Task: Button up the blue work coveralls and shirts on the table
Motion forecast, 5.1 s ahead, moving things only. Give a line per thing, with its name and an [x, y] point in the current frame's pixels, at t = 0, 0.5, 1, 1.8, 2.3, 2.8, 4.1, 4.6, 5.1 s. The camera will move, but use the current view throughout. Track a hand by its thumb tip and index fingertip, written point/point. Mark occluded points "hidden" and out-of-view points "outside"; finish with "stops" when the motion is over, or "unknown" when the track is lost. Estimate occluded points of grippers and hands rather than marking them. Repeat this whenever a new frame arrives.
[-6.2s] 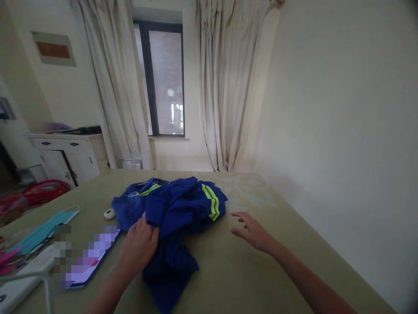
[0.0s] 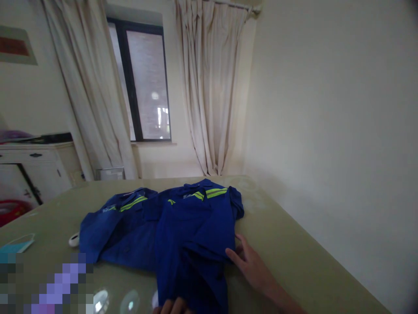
dark blue work shirt with neon stripes: [195, 240] [199, 251] [206, 267] [207, 268] [209, 263] [208, 265] [199, 252] [201, 263] [200, 262]

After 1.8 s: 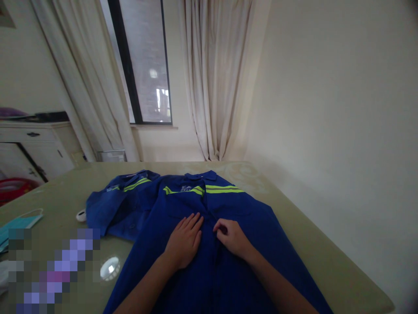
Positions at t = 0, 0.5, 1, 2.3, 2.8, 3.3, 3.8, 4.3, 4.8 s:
dark blue work shirt with neon stripes: [209, 244] [211, 240] [210, 241] [202, 230] [204, 240] [204, 239] [204, 246] [207, 246] [205, 242]
left hand: [200, 232]/[205, 218] [200, 248]/[209, 230] [200, 263]/[208, 246] [198, 193]/[198, 203] [196, 205]/[192, 198] [201, 204]/[204, 203] [203, 205]/[204, 206] [205, 208]/[206, 206] [200, 207]/[204, 207]
right hand: [220, 232]/[214, 233] [221, 228]/[221, 228] [224, 202]/[219, 193] [199, 196]/[201, 202] [206, 202]/[206, 207] [208, 203]/[205, 203] [208, 203]/[206, 203] [211, 202]/[209, 201] [207, 208]/[202, 205]

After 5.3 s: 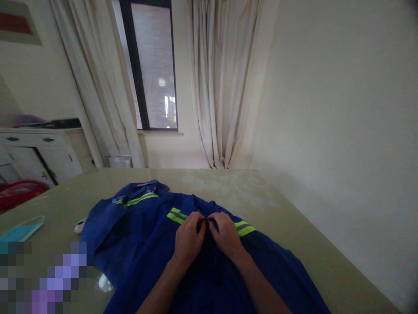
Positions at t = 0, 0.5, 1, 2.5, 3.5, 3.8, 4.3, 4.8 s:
dark blue work shirt with neon stripes: [208, 266] [211, 266] [208, 266] [214, 264] [211, 256] [213, 251] stops
left hand: [202, 220]/[205, 223] [204, 220]/[209, 221] [202, 221]/[207, 220] [198, 219]/[202, 201] [192, 235]/[201, 224] [210, 235]/[212, 232] [209, 223]/[209, 231] [212, 225]/[210, 231]
right hand: [210, 220]/[207, 220] [211, 220]/[208, 218] [210, 221]/[207, 222] [227, 221]/[225, 210] [222, 236]/[218, 235] [219, 236]/[214, 234] [211, 235]/[208, 234] [212, 233]/[211, 236]

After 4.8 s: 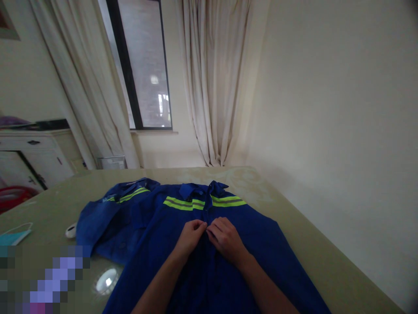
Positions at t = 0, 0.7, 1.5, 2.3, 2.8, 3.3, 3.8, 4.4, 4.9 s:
left hand: [208, 223]/[207, 229] [208, 222]/[209, 227] [200, 216]/[203, 212] [202, 230]/[204, 235] [201, 228]/[202, 232] [204, 231]/[204, 235] [202, 226]/[203, 230] [205, 229]/[205, 234] [204, 242]/[210, 239]
right hand: [208, 230]/[207, 233] [210, 229]/[211, 232] [204, 250]/[206, 244] [207, 239]/[207, 240] [206, 235]/[205, 240] [207, 234]/[206, 238] [206, 234]/[205, 237] [208, 238]/[208, 238] [211, 243]/[210, 244]

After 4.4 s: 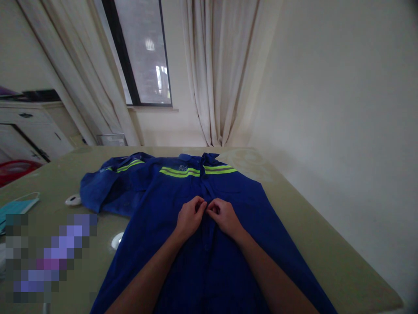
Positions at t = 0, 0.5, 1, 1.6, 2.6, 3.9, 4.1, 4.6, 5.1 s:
left hand: [205, 203]/[205, 207] [204, 214]/[209, 212] [200, 198]/[204, 200] [206, 213]/[207, 219] [208, 209]/[207, 216] [210, 226]/[212, 227] [209, 223]/[211, 222] [204, 210]/[207, 209] [209, 225]/[210, 231]
right hand: [207, 211]/[207, 211] [210, 216]/[209, 216] [206, 222]/[208, 221] [205, 234]/[209, 224] [207, 219]/[208, 222] [207, 238]/[211, 240] [205, 241]/[212, 241] [212, 236]/[219, 244] [214, 242]/[222, 235]

